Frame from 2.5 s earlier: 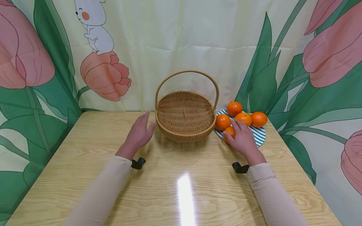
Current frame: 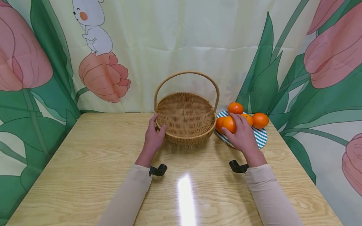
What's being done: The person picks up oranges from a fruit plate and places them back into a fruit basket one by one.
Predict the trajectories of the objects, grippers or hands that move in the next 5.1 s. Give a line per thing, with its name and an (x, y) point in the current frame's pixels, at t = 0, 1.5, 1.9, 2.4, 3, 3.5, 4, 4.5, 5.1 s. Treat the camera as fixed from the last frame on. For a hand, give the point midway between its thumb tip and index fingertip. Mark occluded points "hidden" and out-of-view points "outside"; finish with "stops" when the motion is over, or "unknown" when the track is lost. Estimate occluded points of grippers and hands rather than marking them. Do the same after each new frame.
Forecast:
orange: (229, 125) (194, 123) (190, 128) (188, 132) (182, 129) (180, 127) stops
right hand: (229, 121) (194, 120) (190, 126) (187, 128) (188, 129) (194, 124) (203, 121) (217, 118) (223, 119)

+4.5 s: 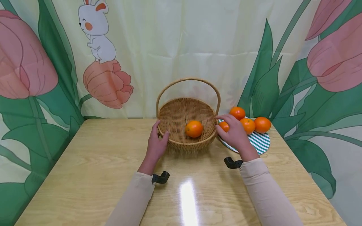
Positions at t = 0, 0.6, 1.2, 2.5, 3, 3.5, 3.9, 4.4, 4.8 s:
orange: (225, 128) (225, 128) (225, 128) (224, 127) (226, 124) (230, 122) (228, 119) (224, 119) (217, 119)
right hand: (219, 122) (225, 123) (225, 125) (225, 125) (225, 123) (229, 120) (228, 118) (224, 118) (216, 117)

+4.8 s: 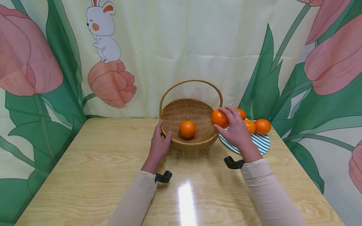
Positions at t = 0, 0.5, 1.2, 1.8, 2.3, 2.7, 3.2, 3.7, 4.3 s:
orange: (220, 119) (213, 120) (208, 123) (210, 126) (208, 128) (206, 130) (204, 133) (199, 134) (194, 133)
right hand: (219, 117) (210, 119) (204, 123) (203, 125) (202, 128) (201, 130) (200, 132) (201, 132) (210, 125)

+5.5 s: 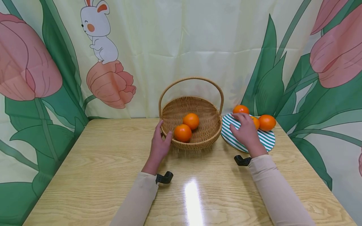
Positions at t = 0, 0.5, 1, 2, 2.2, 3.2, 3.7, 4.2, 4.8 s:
orange: (251, 124) (251, 124) (249, 123) (247, 125) (245, 123) (232, 116) (226, 114) (219, 115) (212, 117)
right hand: (234, 120) (243, 120) (247, 121) (246, 123) (244, 122) (232, 114) (225, 113) (218, 114) (211, 116)

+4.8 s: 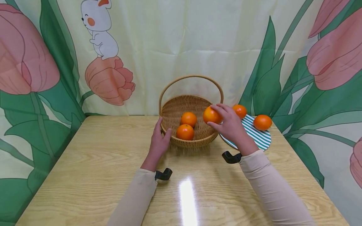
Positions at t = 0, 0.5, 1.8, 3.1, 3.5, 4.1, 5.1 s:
orange: (213, 116) (211, 118) (208, 126) (197, 128) stops
right hand: (211, 115) (209, 118) (208, 124) (239, 119) (248, 120) (256, 119) (259, 121)

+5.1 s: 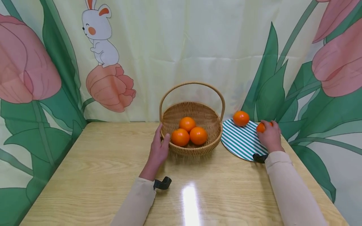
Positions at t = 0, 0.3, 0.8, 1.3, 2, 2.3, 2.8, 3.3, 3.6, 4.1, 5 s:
orange: (264, 128) (263, 128) (258, 127) (250, 126) (243, 123) (240, 124) (233, 124) (225, 124) (220, 125) (212, 128) (199, 137)
right hand: (263, 127) (263, 126) (258, 125) (251, 123) (243, 123) (239, 124) (233, 124) (225, 126) (219, 126) (210, 129) (197, 137)

